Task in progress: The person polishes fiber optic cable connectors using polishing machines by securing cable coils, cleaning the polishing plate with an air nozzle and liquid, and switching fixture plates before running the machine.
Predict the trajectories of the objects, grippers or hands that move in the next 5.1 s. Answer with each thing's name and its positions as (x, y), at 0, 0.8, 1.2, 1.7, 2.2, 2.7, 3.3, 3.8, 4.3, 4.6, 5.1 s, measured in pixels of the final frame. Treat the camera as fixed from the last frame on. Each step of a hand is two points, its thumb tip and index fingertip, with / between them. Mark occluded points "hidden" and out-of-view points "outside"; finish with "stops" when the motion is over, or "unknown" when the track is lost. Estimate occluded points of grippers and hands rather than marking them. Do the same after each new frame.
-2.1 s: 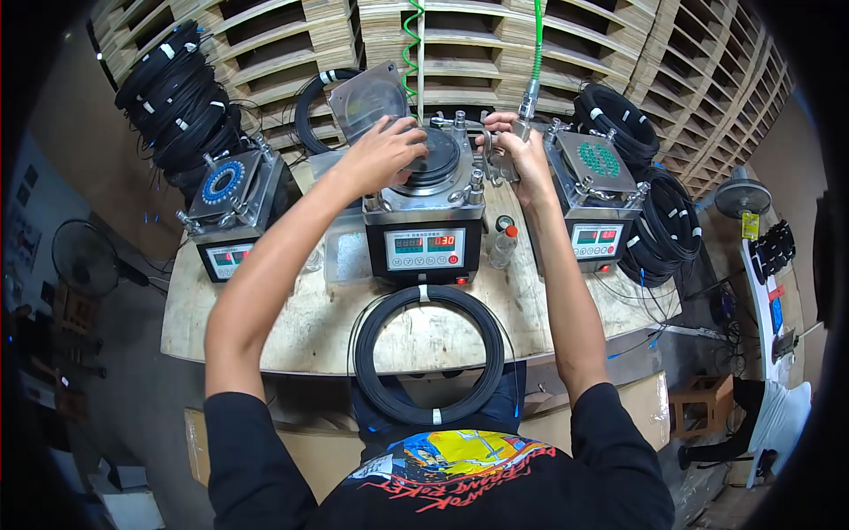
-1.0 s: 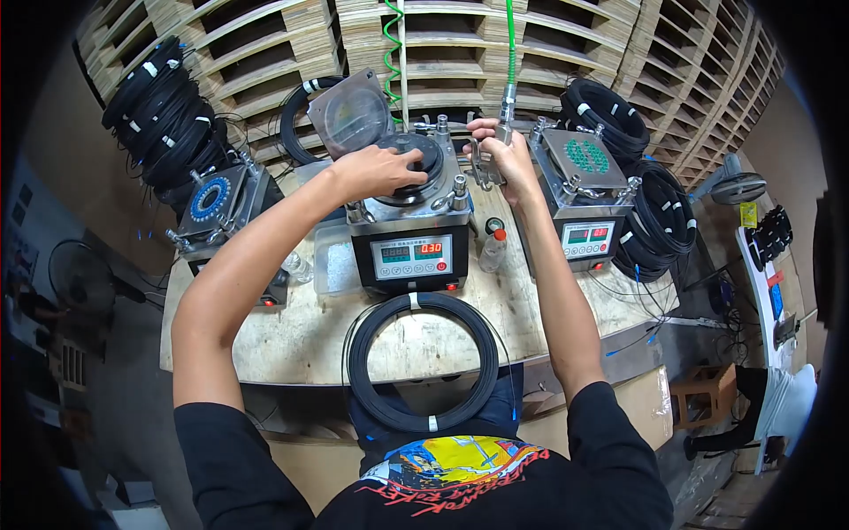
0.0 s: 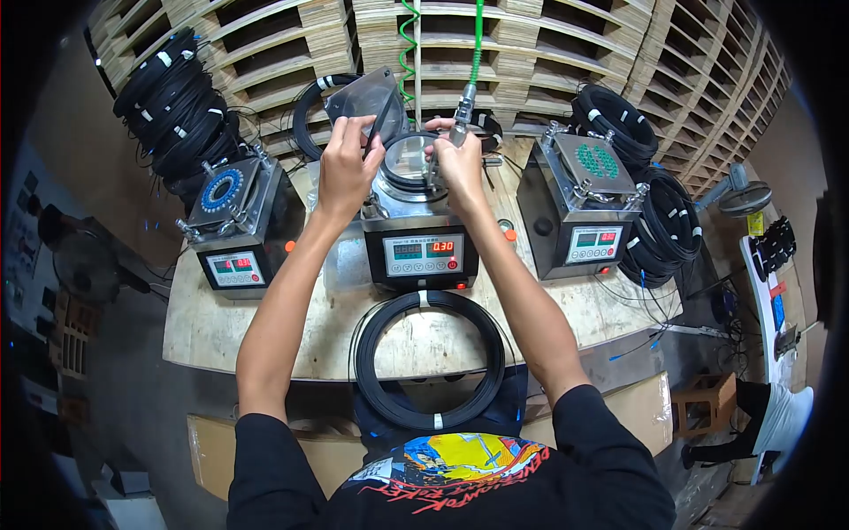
metal air nozzle on green hose: (458, 135) (492, 128) (527, 125) (515, 105) (454, 64) (438, 82) stops
round black polishing pad: (377, 129) (384, 147) (411, 171) (424, 160) (424, 157) (418, 159) stops
clear bottle with orange cap: (509, 240) (509, 240) (509, 240) (509, 240) (509, 240) (509, 240) (506, 252) (483, 152) (414, 153) (384, 143) (432, 133)
left hand: (378, 139)/(373, 120) (388, 151)/(390, 130) (416, 189)/(429, 176) (424, 174)/(430, 165) (413, 161)/(420, 145) (386, 144)/(399, 133) (364, 151)/(352, 129) (364, 157)/(352, 134) stops
right hand: (440, 144)/(429, 129) (465, 128)/(462, 117) (505, 126)/(499, 109) (494, 106)/(482, 92) (436, 72)/(447, 65) (507, 160)/(498, 143) (494, 258)/(510, 238) (495, 171)/(485, 137) (435, 139)/(418, 140) (393, 129)/(396, 132) (443, 120)/(445, 122)

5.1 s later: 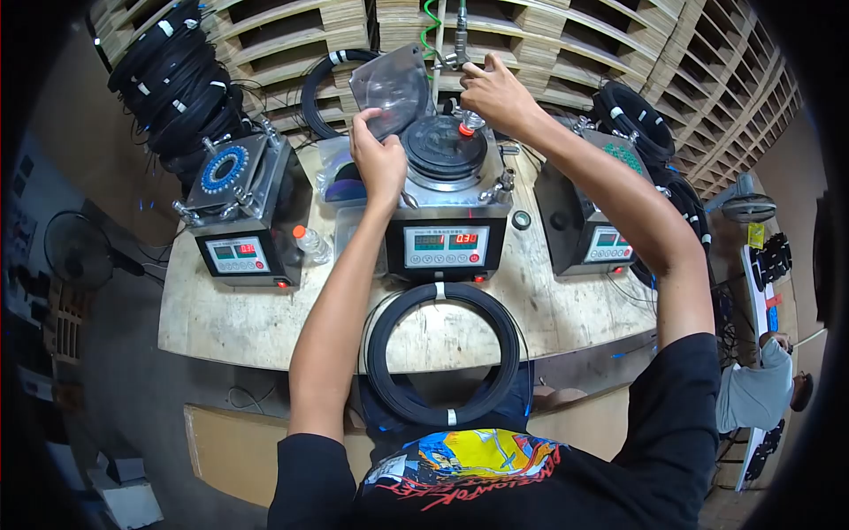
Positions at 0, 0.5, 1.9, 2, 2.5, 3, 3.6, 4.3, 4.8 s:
square metal fixture plate with green connectors: (391, 89) (391, 88) (391, 89) (401, 89) (462, 100) (445, 119) (445, 140) stops
clear bottle with orange cap: (472, 119) (468, 132) (532, 244) stops
left hand: (387, 139)/(377, 114) (387, 139)/(375, 113) (384, 123)/(370, 130) (389, 120)/(379, 123) (417, 135)/(447, 97) (406, 131)/(390, 110) (409, 148)/(395, 130) (413, 192)/(384, 140) (388, 90)/(372, 85)
right hand: (477, 105)/(479, 108) (486, 144)/(469, 114) (535, 141)/(524, 125) (500, 123)/(483, 115) (495, 101)/(515, 80) (493, 127)/(494, 105) (488, 153)/(491, 135) (491, 188)/(501, 147) (505, 101)/(498, 94)

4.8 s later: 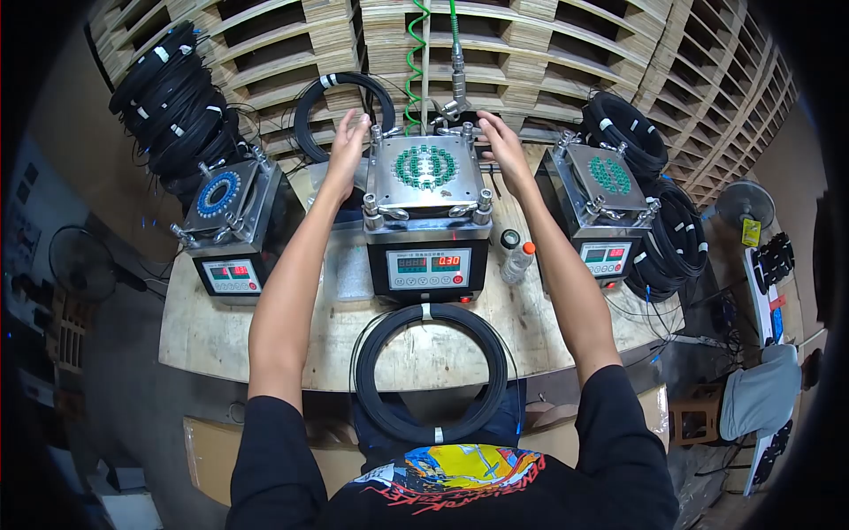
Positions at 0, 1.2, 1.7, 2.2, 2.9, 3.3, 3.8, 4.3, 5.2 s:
black cable coil with white tape and blue connectors: (431, 372) (431, 372) (429, 376) (325, 381) (177, 240) (193, 240) (198, 250) (191, 267) (168, 271)
left hand: (366, 117)/(354, 111) (388, 335)/(372, 311) (380, 353)/(367, 325) (270, 363)/(245, 334) (158, 219)/(156, 187) (169, 220)/(178, 196) (172, 217)/(179, 201) (161, 251)/(164, 250) (139, 269)/(142, 262)
right hand: (483, 121)/(478, 114) (483, 319)/(488, 309) (474, 342)/(480, 316) (387, 336)/(391, 302) (218, 205)/(237, 191) (236, 201)/(257, 192) (248, 207)/(266, 197) (261, 265)/(267, 276) (233, 275)/(234, 269)

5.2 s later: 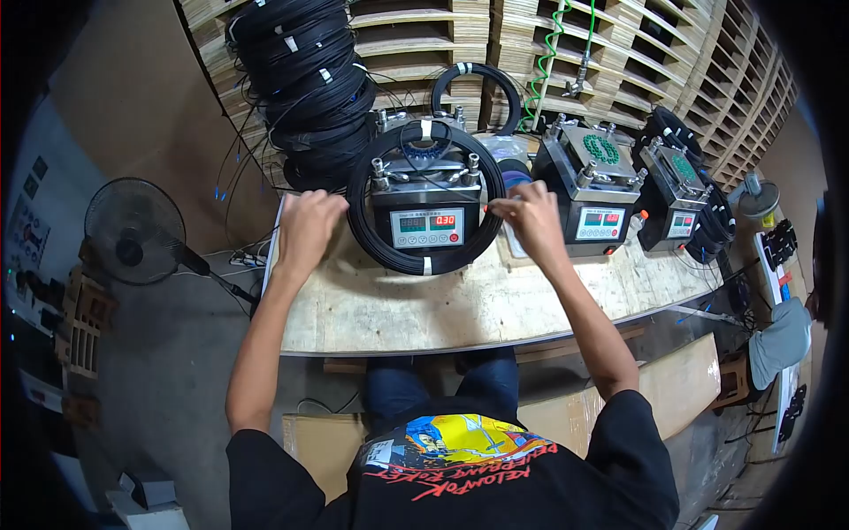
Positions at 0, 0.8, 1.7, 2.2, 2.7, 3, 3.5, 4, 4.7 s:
left hand: (340, 200)/(338, 194) (360, 107)/(369, 103) (390, 110)/(394, 115) (398, 109)/(394, 113) (398, 112)/(394, 112) (399, 112)/(395, 114) (400, 113)/(397, 108) (406, 121)/(402, 116) (414, 129)/(405, 124)
right hand: (500, 209)/(498, 204) (488, 93)/(491, 93) (438, 108)/(436, 105) (436, 119)/(437, 116) (439, 118)/(442, 116) (439, 120)/(443, 115) (433, 129)/(436, 123) (444, 121)/(435, 116) (445, 115)/(444, 124)

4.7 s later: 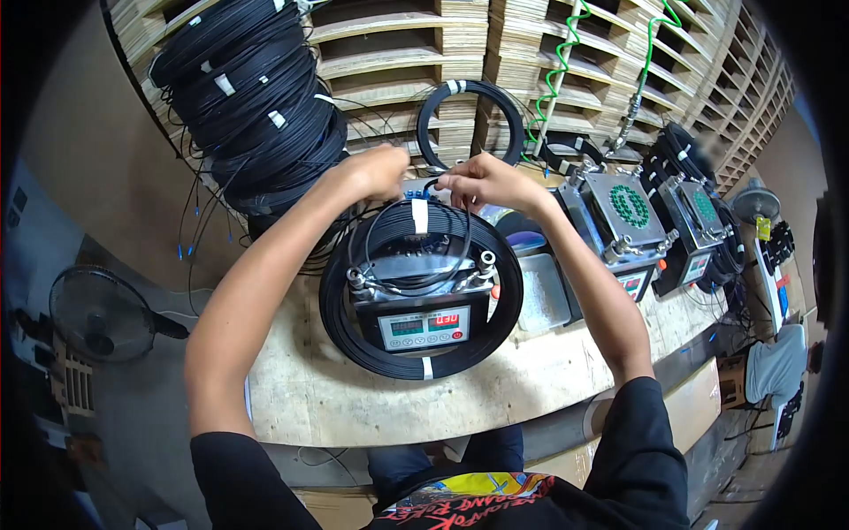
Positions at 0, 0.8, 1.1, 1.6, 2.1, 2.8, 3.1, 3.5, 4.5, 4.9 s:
left hand: (400, 198)/(388, 189) (393, 183)/(410, 178) (390, 180)/(410, 178) (391, 178)/(408, 178) (391, 167)/(405, 159) (352, 151)/(359, 161) (338, 158)/(343, 173) (339, 159)/(343, 166) (314, 168)/(312, 163) (393, 316)/(364, 280)
right hand: (444, 184)/(442, 192) (448, 149)/(461, 166) (473, 155)/(466, 153) (461, 149)/(461, 152) (469, 156)/(471, 143) (483, 225)/(479, 204) (482, 229)/(478, 209) (480, 230)/(478, 211) stops

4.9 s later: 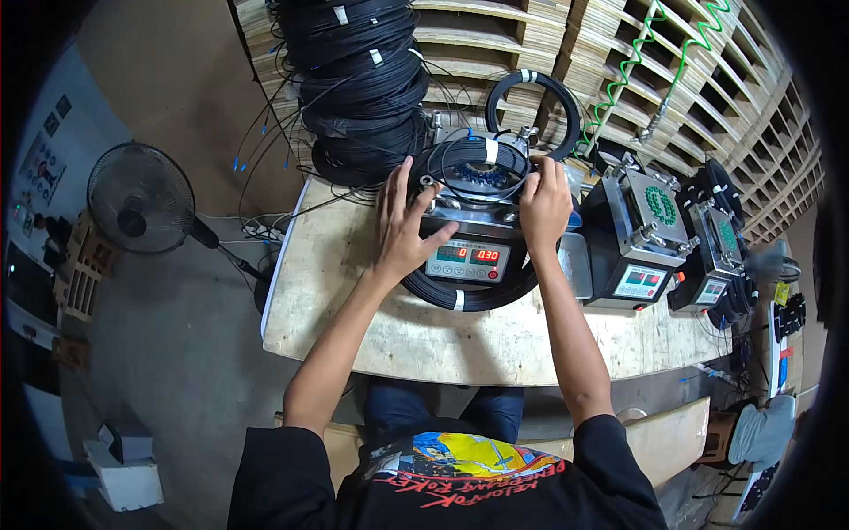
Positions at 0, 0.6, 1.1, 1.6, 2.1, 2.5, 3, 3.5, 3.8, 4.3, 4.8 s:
left hand: (453, 222)/(437, 184) (414, 201)/(405, 189) (408, 206)/(393, 212) (408, 206)/(395, 213) (407, 198)/(401, 212) (410, 201)/(402, 214) (410, 201)/(400, 217) (406, 201)/(397, 195) (407, 201)/(398, 197) (404, 197)/(393, 179) (404, 199)/(394, 182)
right hand: (537, 174)/(539, 164) (538, 174)/(540, 165) (537, 174)/(537, 164) (540, 177)/(549, 164) (508, 220)/(542, 222) (546, 232)/(552, 235) (552, 227)/(561, 218) (551, 226)/(556, 224) (547, 225)/(555, 222) (489, 276)/(502, 260) (487, 274)/(500, 263)

